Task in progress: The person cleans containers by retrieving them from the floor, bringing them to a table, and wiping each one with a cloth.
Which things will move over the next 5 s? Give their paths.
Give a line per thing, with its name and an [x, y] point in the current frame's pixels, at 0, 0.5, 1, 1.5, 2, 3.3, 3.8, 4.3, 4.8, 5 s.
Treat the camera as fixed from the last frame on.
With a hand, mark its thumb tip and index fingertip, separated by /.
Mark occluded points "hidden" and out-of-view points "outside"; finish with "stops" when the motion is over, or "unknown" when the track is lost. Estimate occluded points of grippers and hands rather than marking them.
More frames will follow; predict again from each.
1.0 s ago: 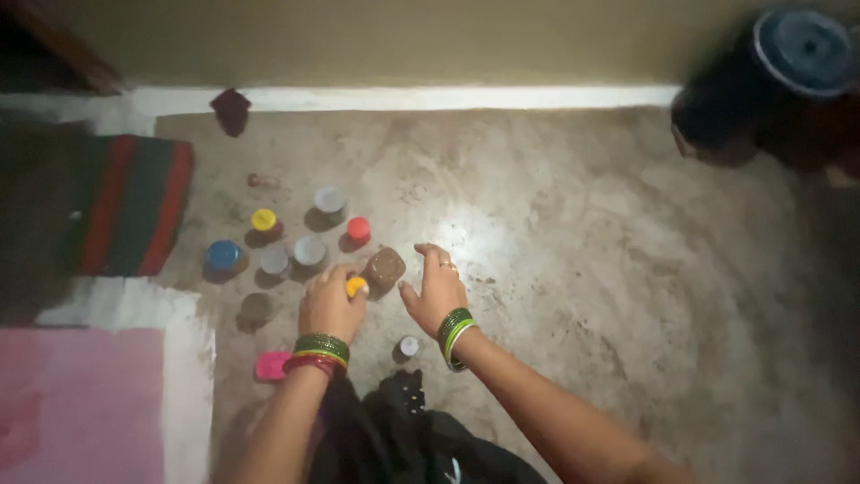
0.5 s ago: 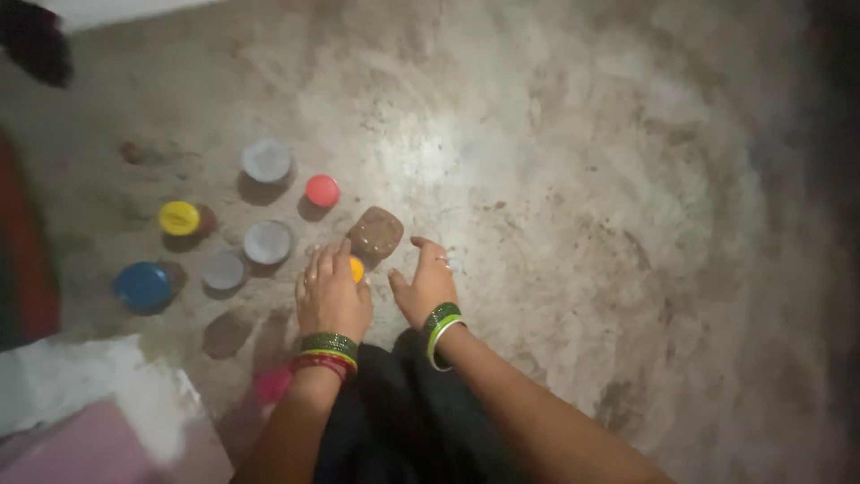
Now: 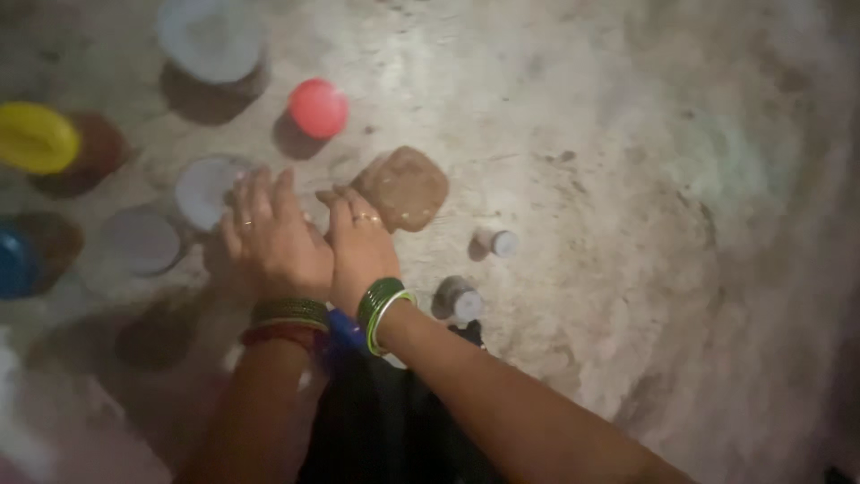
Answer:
round jar with grey lid: [218, 196] [330, 191] [334, 184] [421, 252] [574, 287] outside outside outside outside outside
left hand: [305, 220]/[286, 169] [307, 223]/[275, 183] [300, 239]/[260, 178] [416, 352]/[370, 254] outside/[659, 362] outside outside outside outside outside
right hand: [321, 242]/[325, 193] [300, 219]/[282, 148] [298, 215]/[294, 112] [385, 368]/[444, 245] outside outside outside outside outside outside

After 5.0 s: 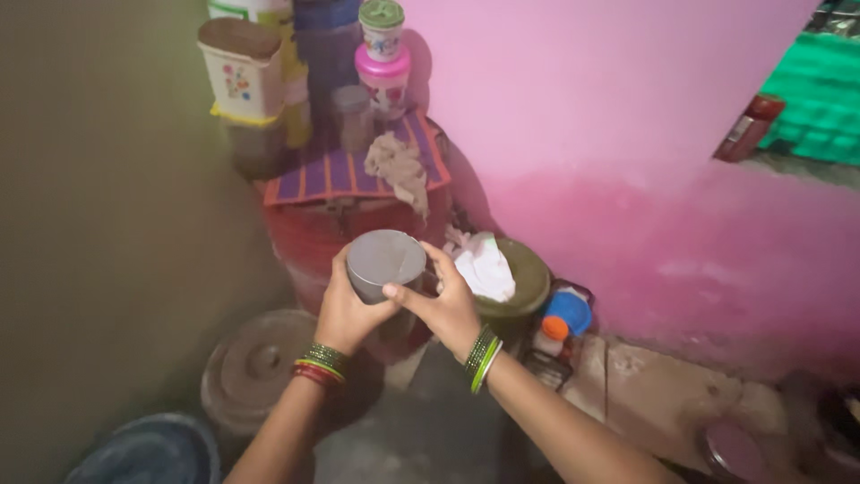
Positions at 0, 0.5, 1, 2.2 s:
round jar with grey lid: [387, 272] [373, 150] [350, 144] [340, 141]
beige wiping cloth: [398, 168] [398, 168] [397, 168] [360, 139]
left hand: [405, 292]/[354, 240] [387, 160]/[346, 134] [370, 143]/[324, 135] [369, 148]/[329, 127]
right hand: [390, 289]/[413, 243] [379, 148]/[391, 125] [386, 162]/[388, 130] [344, 124]/[335, 124]

